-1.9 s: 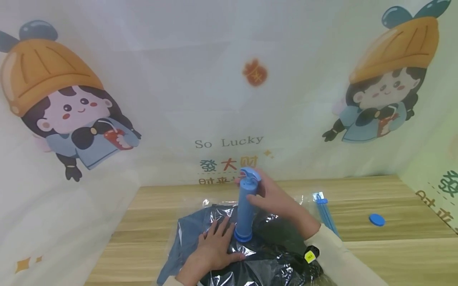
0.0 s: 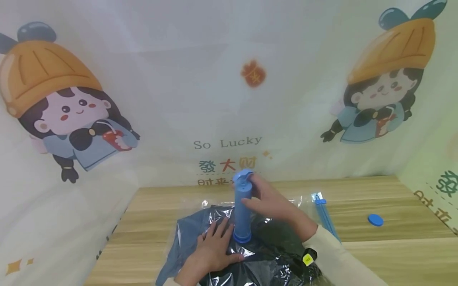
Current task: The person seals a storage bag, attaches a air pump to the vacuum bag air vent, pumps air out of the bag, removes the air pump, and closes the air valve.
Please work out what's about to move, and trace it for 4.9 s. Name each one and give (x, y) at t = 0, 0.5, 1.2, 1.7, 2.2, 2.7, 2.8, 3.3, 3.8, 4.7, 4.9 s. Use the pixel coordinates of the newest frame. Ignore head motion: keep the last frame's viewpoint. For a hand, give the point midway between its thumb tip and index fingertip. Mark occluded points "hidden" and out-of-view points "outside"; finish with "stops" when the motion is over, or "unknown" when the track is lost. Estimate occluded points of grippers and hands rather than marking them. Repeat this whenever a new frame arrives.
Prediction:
right hand: (233, 184) (231, 184) (228, 185) (233, 185) (229, 186) (226, 187) (226, 187) (227, 186) (226, 181) (226, 147) (227, 133)

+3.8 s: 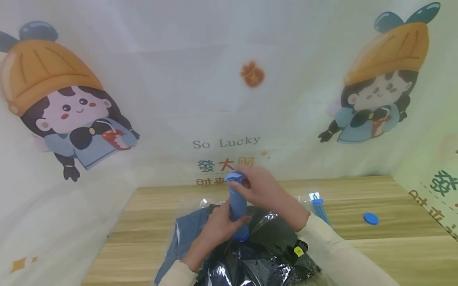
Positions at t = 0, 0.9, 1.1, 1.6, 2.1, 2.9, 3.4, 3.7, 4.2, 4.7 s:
right hand: (225, 179) (225, 146) (226, 132) (229, 128) (229, 166) (231, 175) (229, 139) (229, 126) (228, 157) (230, 176)

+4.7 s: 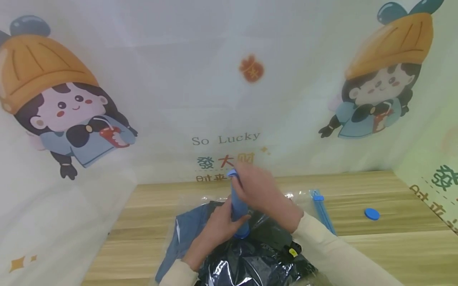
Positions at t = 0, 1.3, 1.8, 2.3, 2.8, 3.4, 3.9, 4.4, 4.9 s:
right hand: (230, 174) (229, 126) (227, 140) (229, 166) (229, 171) (227, 160) (227, 131) (226, 149) (229, 169)

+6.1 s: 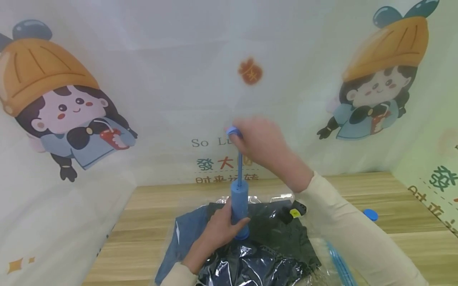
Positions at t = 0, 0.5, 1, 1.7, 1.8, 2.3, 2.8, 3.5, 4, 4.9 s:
right hand: (228, 138) (227, 124) (227, 147) (228, 172) (228, 173) (227, 150) (226, 125) (224, 158) (227, 170) (224, 151)

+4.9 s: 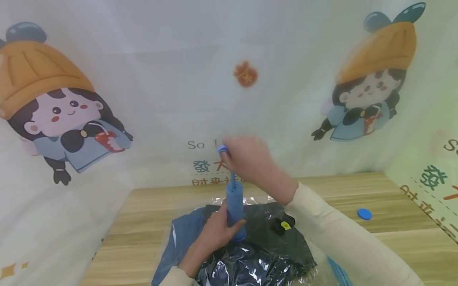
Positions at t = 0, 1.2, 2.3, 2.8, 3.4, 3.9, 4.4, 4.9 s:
right hand: (220, 152) (223, 162) (224, 155) (224, 127) (226, 146) (225, 167) (224, 175) (227, 158)

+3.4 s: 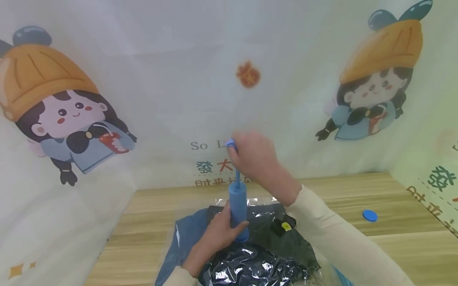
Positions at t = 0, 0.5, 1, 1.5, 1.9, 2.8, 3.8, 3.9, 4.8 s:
right hand: (229, 147) (228, 168) (227, 176) (230, 159) (228, 139) (226, 154) (226, 176) (226, 174) (226, 132)

